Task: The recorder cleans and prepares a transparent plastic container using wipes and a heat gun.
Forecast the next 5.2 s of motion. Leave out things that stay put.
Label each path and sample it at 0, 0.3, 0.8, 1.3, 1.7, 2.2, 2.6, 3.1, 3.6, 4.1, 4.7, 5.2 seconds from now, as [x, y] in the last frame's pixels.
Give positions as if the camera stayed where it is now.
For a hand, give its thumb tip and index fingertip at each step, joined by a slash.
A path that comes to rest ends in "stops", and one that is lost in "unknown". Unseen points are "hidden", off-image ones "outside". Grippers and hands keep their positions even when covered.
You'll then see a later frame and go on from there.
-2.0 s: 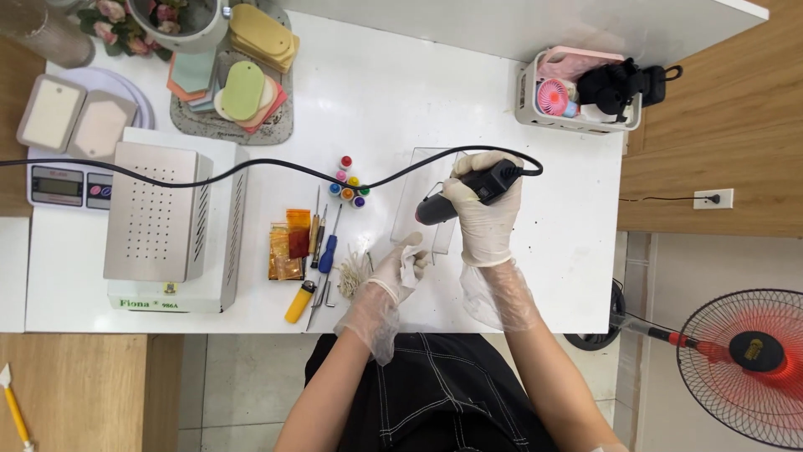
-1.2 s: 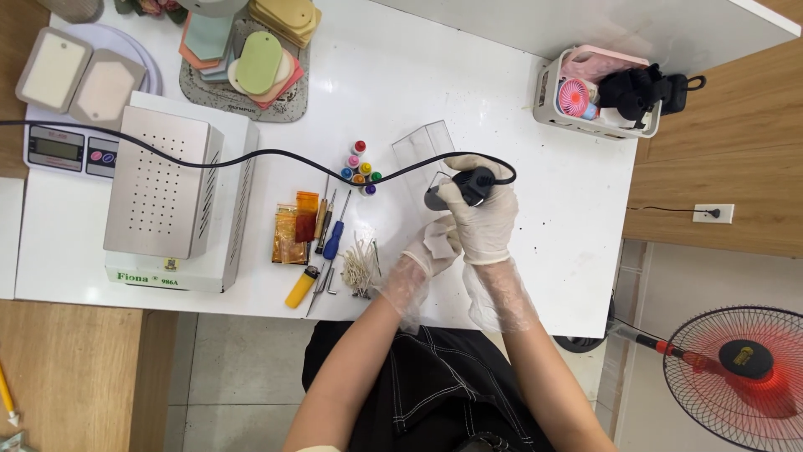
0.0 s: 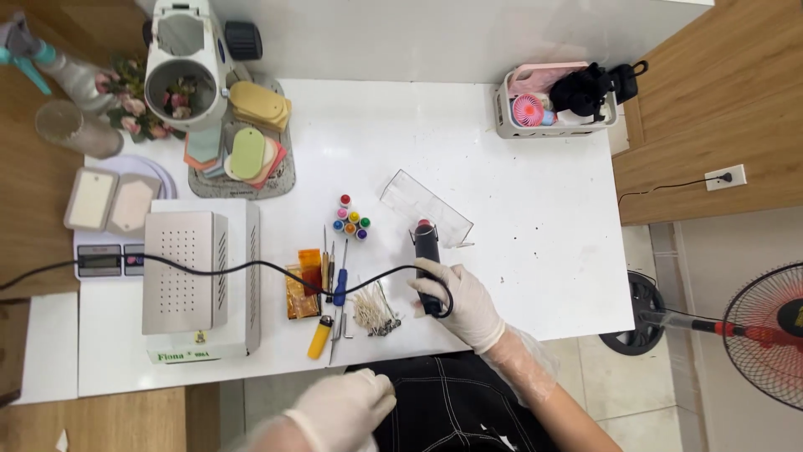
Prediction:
clear plastic container: [427, 210] [427, 210] [433, 196] [440, 193] [437, 192] [435, 192] [436, 191] [434, 190] stops
black heat gun with red nozzle: [428, 266] [419, 266] [421, 262] [424, 263] [424, 262] [429, 264] [434, 262] [424, 252] [426, 249] [443, 249] stops
left hand: [395, 392]/[389, 388] [387, 199]/[426, 158] [405, 200]/[397, 182] [409, 204]/[401, 185] [410, 205]/[400, 186] [408, 206]/[398, 187] [409, 208]/[397, 186] [408, 206]/[396, 185] [408, 206]/[396, 183] [408, 206]/[396, 183] [395, 199]/[391, 178] [397, 199]/[394, 177]
right hand: [415, 307]/[413, 280] [413, 303]/[406, 283] [413, 306]/[413, 282] [418, 307]/[415, 282] [416, 302]/[416, 276] [412, 303]/[425, 276] [414, 298]/[432, 272] [411, 287]/[431, 258] [413, 285]/[433, 255] [417, 280]/[439, 255] [435, 290]/[426, 276] [432, 297]/[426, 281]

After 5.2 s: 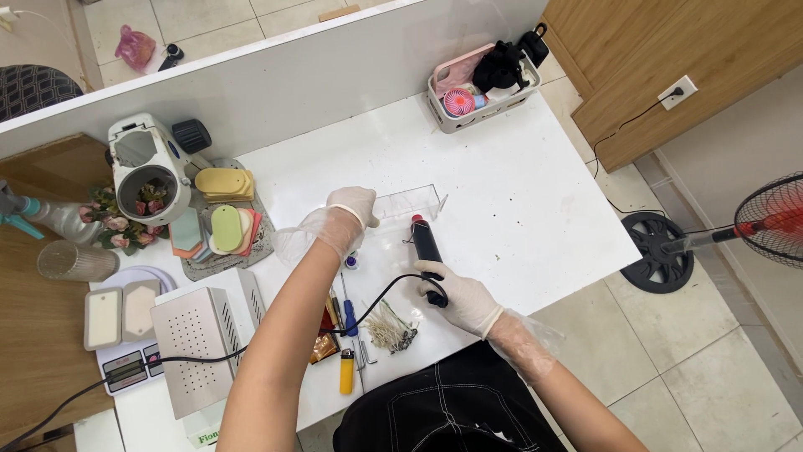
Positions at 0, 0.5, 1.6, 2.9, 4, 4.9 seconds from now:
black heat gun with red nozzle: [429, 259] [431, 253] [443, 240] [434, 240] [433, 248] [433, 258]
right hand: [431, 303]/[419, 289] [433, 296]/[421, 284] [427, 266]/[449, 239] [422, 265]/[431, 239] [425, 274]/[428, 250] [429, 285]/[433, 263]

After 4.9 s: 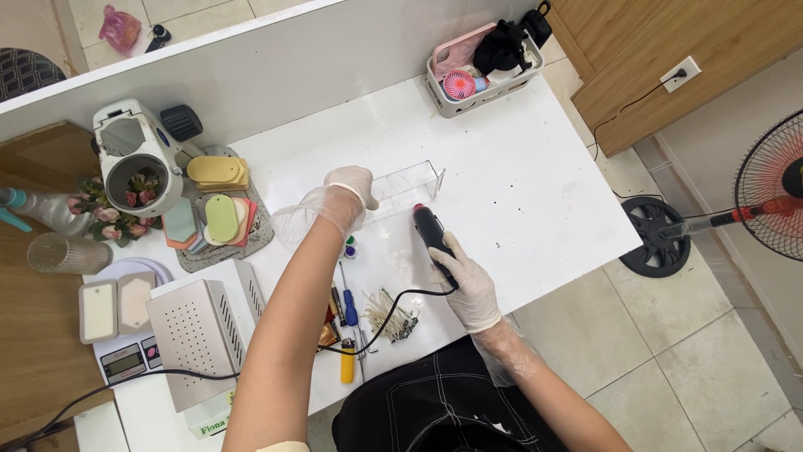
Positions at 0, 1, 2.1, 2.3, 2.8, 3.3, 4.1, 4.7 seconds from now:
clear plastic container: [397, 190] [400, 193] [399, 189] [399, 189] [400, 183] [398, 151] [385, 144] [383, 132]
black heat gun with red nozzle: [434, 244] [435, 263] [420, 276] stops
crumpled white wipe: hidden hidden [425, 245] [435, 248] [442, 185] [415, 164] hidden hidden
left hand: [372, 208]/[361, 195] [376, 212]/[363, 199] [400, 204]/[407, 191] [421, 200]/[395, 179] [396, 177]/[400, 143] [402, 167]/[406, 142] [383, 163]/[390, 132] [359, 171]/[348, 124]
right hand: [432, 271]/[436, 249] [442, 294]/[456, 266] [432, 263]/[435, 227] [433, 249]/[428, 234] [453, 195]/[441, 181] [418, 183]/[409, 159] [403, 201]/[385, 184] [405, 187]/[383, 170]

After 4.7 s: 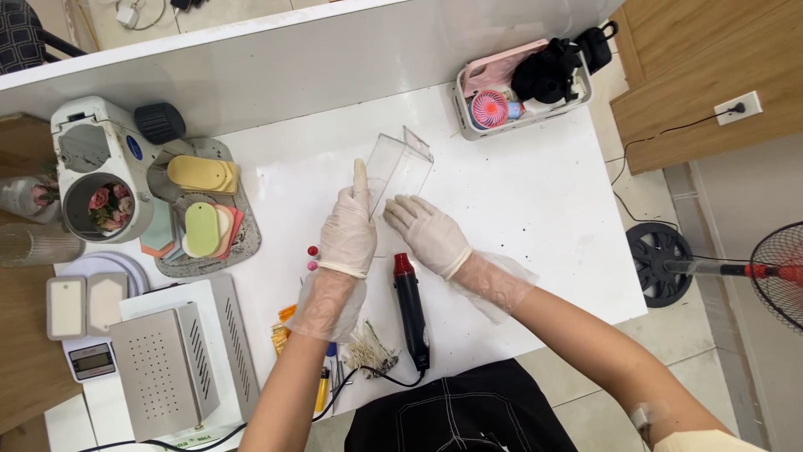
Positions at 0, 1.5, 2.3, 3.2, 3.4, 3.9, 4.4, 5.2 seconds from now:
clear plastic container: [395, 173] [431, 221] [366, 186] [404, 212] [412, 206] [369, 217] [415, 248] [473, 235]
crumpled white wipe: hidden [424, 248] [512, 265] [499, 301] [506, 307] [571, 296] [555, 328] [591, 318]
left hand: [362, 213]/[356, 162] [373, 243]/[384, 185] [333, 223]/[302, 163] [444, 252]/[470, 209] [446, 241]/[461, 200] [420, 257]/[432, 199] [476, 298]/[527, 233] [428, 265]/[390, 208]
right hand: [411, 231]/[390, 208] [441, 266]/[415, 243] [514, 286]/[483, 262] [517, 321]/[497, 271] [532, 323]/[512, 274] [596, 305]/[579, 260] [585, 328]/[568, 287] [610, 335]/[597, 309]

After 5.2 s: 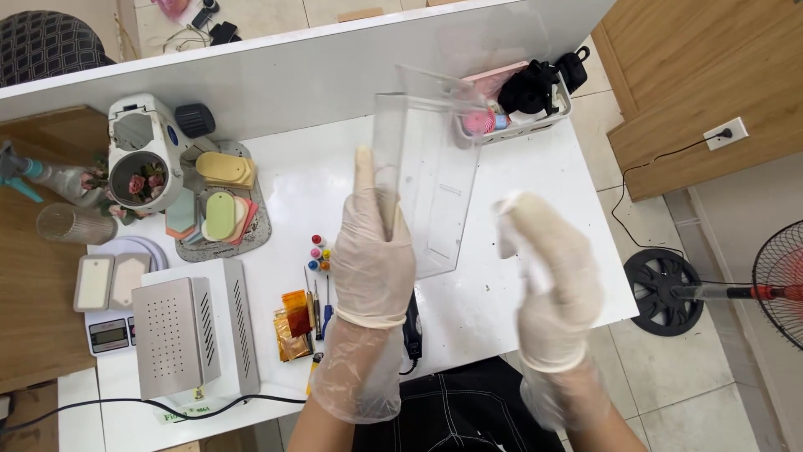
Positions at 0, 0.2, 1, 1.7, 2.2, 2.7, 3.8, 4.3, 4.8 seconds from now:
clear plastic container: [424, 178] [447, 180] [442, 214] [428, 235] [416, 239] [417, 235] [400, 177] [403, 191] [383, 189]
crumpled white wipe: [516, 234] hidden hidden [441, 230] [428, 238] hidden [501, 301] [506, 303] [463, 293]
left hand: [390, 208]/[353, 147] [402, 228]/[391, 148] [396, 249]/[407, 180] [398, 253]/[401, 200] [382, 257]/[395, 204] [382, 253]/[385, 206] [402, 192]/[367, 196] [374, 206]/[377, 203] [430, 255]/[416, 235]
right hand: [537, 253]/[514, 219] [456, 284]/[429, 257] [447, 307]/[414, 284] [449, 264]/[424, 239] [439, 259]/[419, 237] [418, 308]/[395, 298] [513, 289]/[498, 281] [515, 292]/[503, 283] [472, 288]/[463, 276]

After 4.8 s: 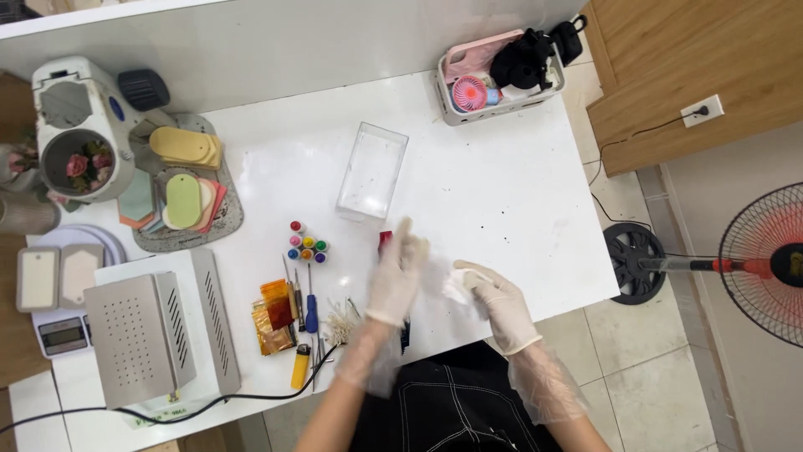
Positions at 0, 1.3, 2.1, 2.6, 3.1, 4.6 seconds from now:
clear plastic container: [373, 172] [376, 164] [393, 179] [396, 209] [398, 209] [391, 216]
black heat gun with red nozzle: [394, 289] [422, 297] [428, 296] [417, 287] [408, 284] [428, 269]
left hand: [426, 247]/[408, 222] [373, 199]/[374, 217] [377, 235]/[376, 234] [361, 251]/[357, 245] [356, 247]/[355, 240] [341, 252]/[346, 239]
right hand: [469, 281]/[459, 266] [421, 334]/[428, 300] [441, 322]/[436, 279] [429, 282]/[417, 271] [417, 291]/[414, 268] [428, 288]/[435, 260]

